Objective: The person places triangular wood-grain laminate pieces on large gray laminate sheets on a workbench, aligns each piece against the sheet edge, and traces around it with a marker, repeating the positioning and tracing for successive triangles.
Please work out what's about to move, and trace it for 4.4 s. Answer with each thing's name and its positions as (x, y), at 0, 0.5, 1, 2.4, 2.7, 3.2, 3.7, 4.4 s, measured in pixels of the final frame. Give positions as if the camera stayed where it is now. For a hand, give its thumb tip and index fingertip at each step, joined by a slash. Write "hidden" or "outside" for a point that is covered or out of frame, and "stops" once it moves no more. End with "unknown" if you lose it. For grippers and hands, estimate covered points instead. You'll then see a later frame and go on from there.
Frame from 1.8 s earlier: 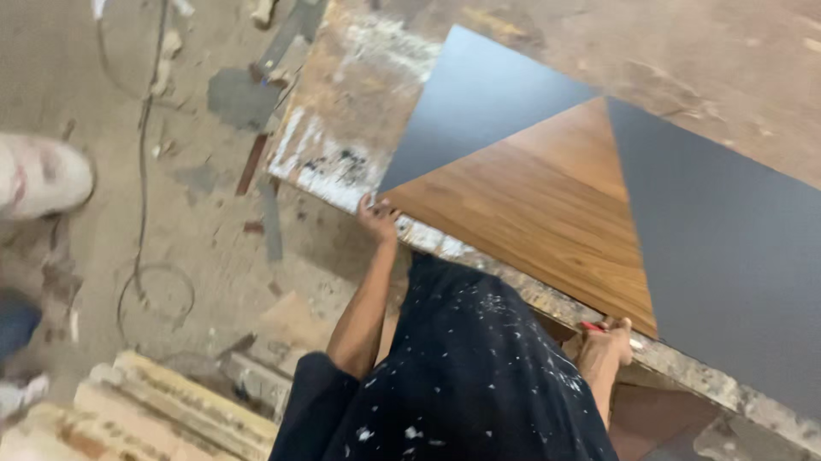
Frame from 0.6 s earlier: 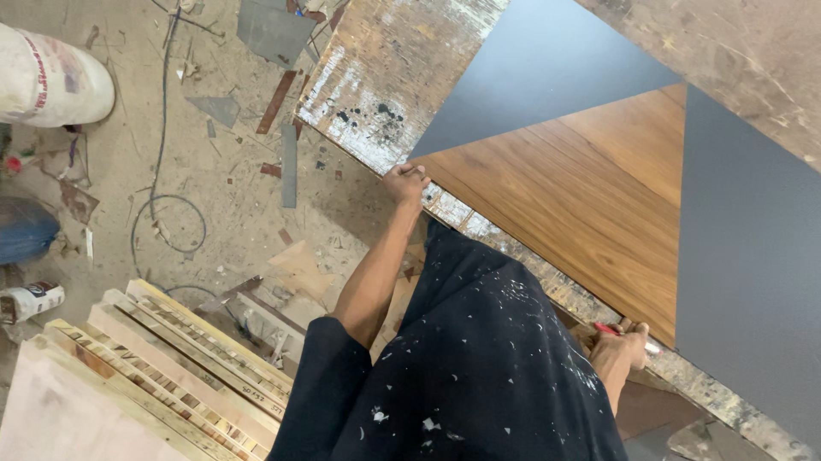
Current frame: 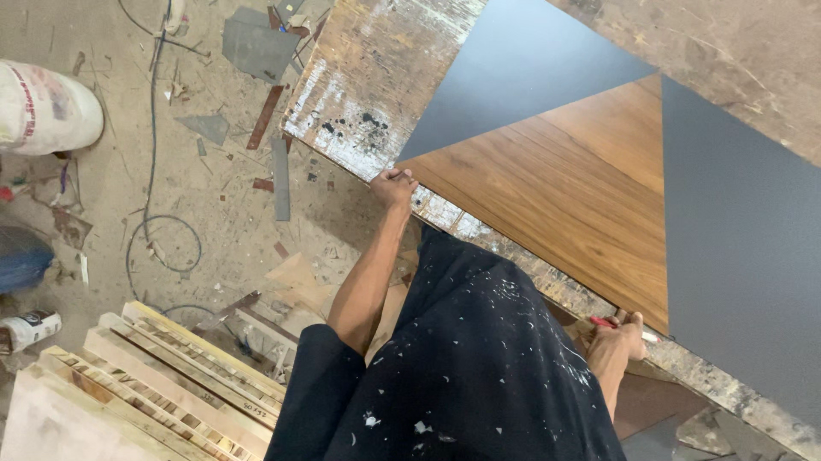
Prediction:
triangular wood-grain laminate piece: (575, 192) (577, 191) (553, 188) (510, 180) stops
red and white cutter: (622, 329) (621, 325) (606, 328) (561, 318) (602, 313) (593, 98) (594, 99) (587, 109)
left hand: (411, 165)/(404, 168) (409, 165)/(399, 163) (394, 168)/(387, 166) (576, 169)/(584, 101) (570, 181)/(574, 104) (569, 186)/(580, 107) stops
right hand: (635, 314)/(634, 318) (634, 303)/(635, 311) (633, 309)/(630, 313) (573, 303)/(574, 305) (606, 307)/(607, 298) (593, 106)/(599, 119) (591, 107)/(599, 121) (591, 126)/(597, 136)

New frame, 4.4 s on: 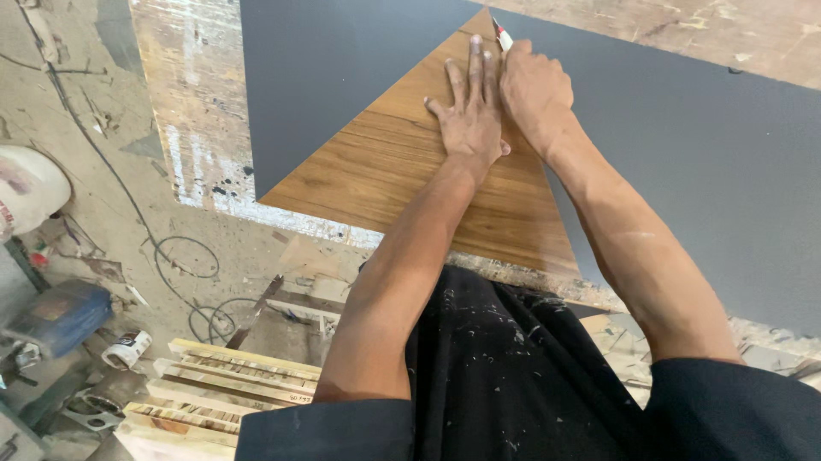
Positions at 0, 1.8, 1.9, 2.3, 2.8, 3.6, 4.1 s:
triangular wood-grain laminate piece: (434, 164) (441, 149) (440, 149) (436, 147) (430, 164) (454, 123) (444, 150)
red and white cutter: (504, 40) (592, 278) (593, 276) (578, 256) (567, 273) (562, 239) (567, 236)
left hand: (502, 152)/(486, 52) (490, 113)/(471, 85) unknown
right hand: (513, 63)/(525, 70) (589, 287)/(595, 291) (590, 284)/(595, 289) (577, 265)/(588, 270) (568, 281)/(573, 283) (561, 248)/(580, 231) (554, 243)/(585, 228)

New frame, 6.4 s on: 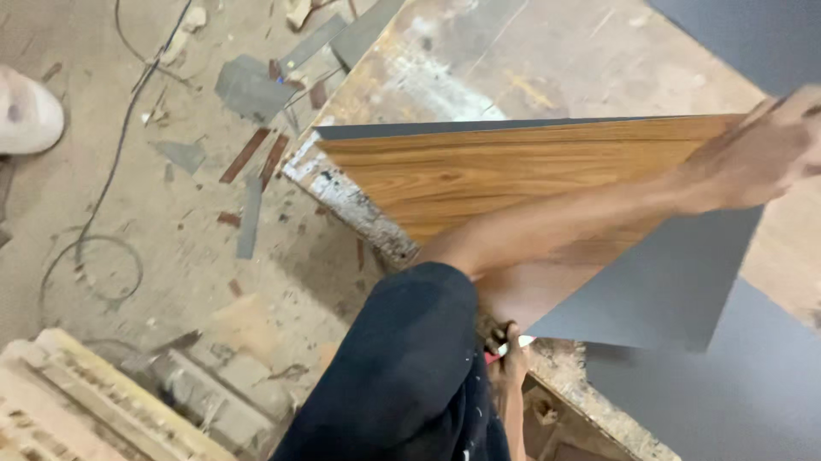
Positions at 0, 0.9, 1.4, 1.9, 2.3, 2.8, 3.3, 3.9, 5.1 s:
triangular wood-grain laminate piece: (526, 192) (515, 220) (492, 228) (464, 192) stops
red and white cutter: (509, 348) (506, 358) (493, 349) (477, 319) (480, 318) (479, 322) stops
gray laminate piece: (667, 284) (606, 246) (626, 259) (584, 219) (590, 209) (589, 219) (587, 203) stops
left hand: (760, 183)/(773, 136) (368, 177)/(368, 182) (346, 179)/(350, 176) (308, 174)/(308, 167) (310, 180)/(311, 172) (304, 184)/(304, 179) (306, 187)/(309, 182) (308, 185)/(303, 181) (302, 194)/(304, 182)
right hand: (515, 320)/(512, 320) (529, 334)/(525, 334) (516, 326)/(515, 329) (493, 300)/(496, 305) (491, 300)/(494, 301) (490, 302)/(494, 305) stops

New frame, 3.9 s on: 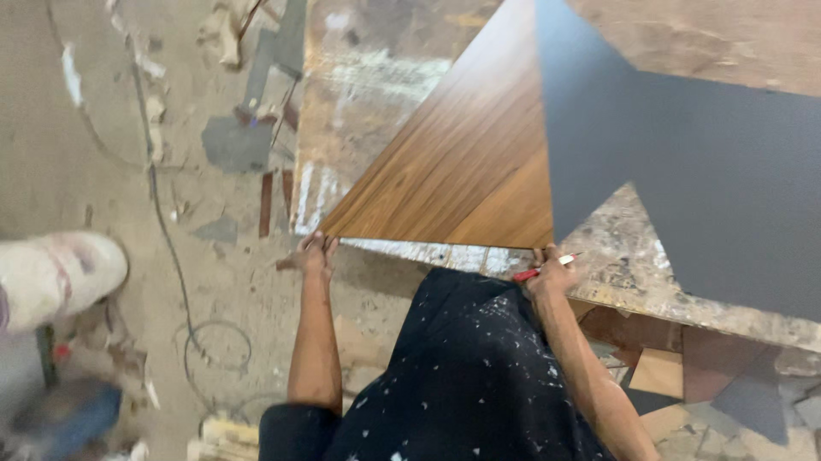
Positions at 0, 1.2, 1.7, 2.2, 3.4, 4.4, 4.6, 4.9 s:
triangular wood-grain laminate piece: (464, 147) (466, 154) (460, 161) (461, 157) (454, 162) (453, 167) (453, 177) (455, 180)
red and white cutter: (544, 268) (546, 269) (542, 270) (539, 272) (537, 276) (529, 288) (517, 303) (517, 306)
gray laminate piece: (588, 118) (595, 116) (589, 135) (588, 136) (580, 124) (582, 136) (575, 155) (578, 165)
left hand: (319, 225)/(314, 223) (319, 235)/(315, 223) (316, 223)/(318, 222) (315, 225)/(316, 225) (313, 234)/(315, 232) (302, 224)/(298, 217) (414, 151)/(407, 129) (516, 98)/(524, 46)
right hand: (550, 242)/(557, 246) (548, 243)/(553, 246) (547, 248)/(550, 247) (545, 247)/(551, 246) (538, 251)/(541, 251) (529, 264)/(530, 263) (520, 274)/(521, 276) (518, 282)/(519, 285)

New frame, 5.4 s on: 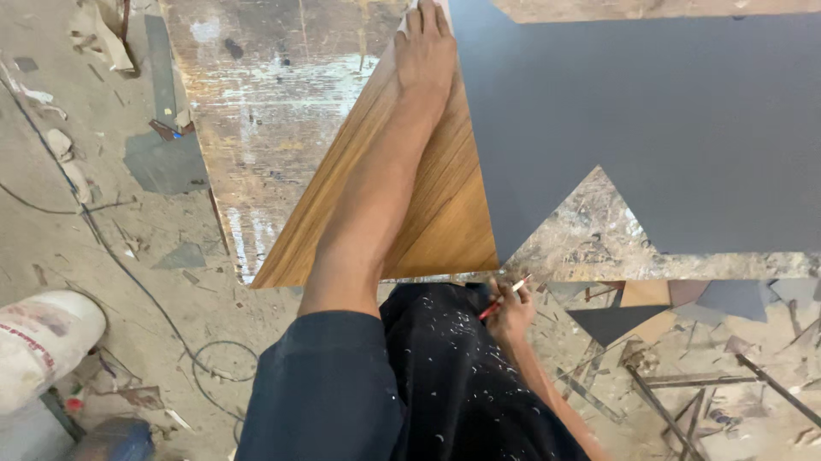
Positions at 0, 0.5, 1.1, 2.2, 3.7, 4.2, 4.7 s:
triangular wood-grain laminate piece: (395, 169) (395, 168) (397, 167) (400, 169) (403, 182) (371, 201) (367, 195)
red and white cutter: (504, 297) (488, 54) outside (459, 11) (491, 153) hidden hidden
left hand: (436, 38)/outside (438, 45)/outside (439, 60)/outside (444, 102)/(444, 3) (445, 62)/(438, 2) (465, 208)/(452, 172) (460, 208)/(451, 167)
right hand: (505, 277)/(511, 273) (488, 58)/(479, 80) outside (450, 17)/(468, 23) (485, 167)/(497, 170) (485, 119)/(504, 108) (454, 128)/(465, 123)

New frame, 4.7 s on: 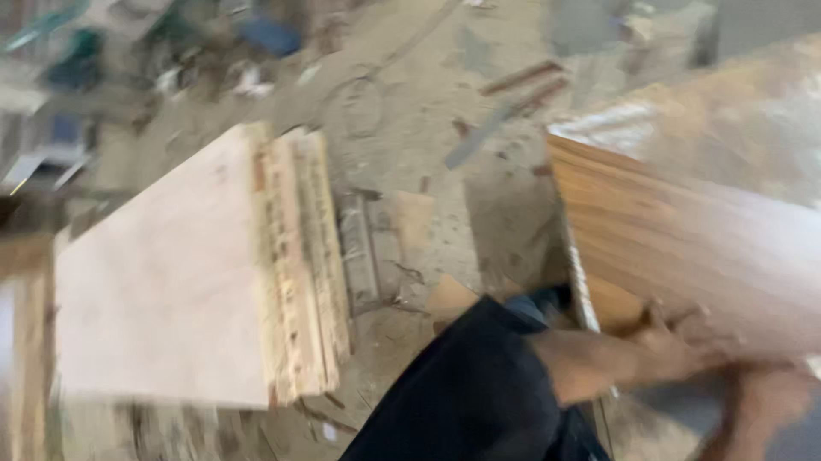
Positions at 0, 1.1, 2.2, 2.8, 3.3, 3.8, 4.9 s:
triangular wood-grain laminate piece: (673, 256) (645, 268) (689, 274) (679, 269) (674, 271) hidden (672, 270)
red and white cutter: hidden (577, 400) outside (817, 387) (754, 386) (579, 403) (810, 386)
left hand: (685, 365)/(742, 353) (616, 368)/(711, 356) (729, 356)/(798, 364) (726, 356)/(785, 365) (718, 354)/(772, 362) unknown
right hand: (794, 353)/(801, 364) (569, 400)/(568, 406) outside/(814, 391) (812, 374)/(810, 392) (738, 379)/(739, 397) (570, 400)/(572, 412) (811, 378)/(788, 386)

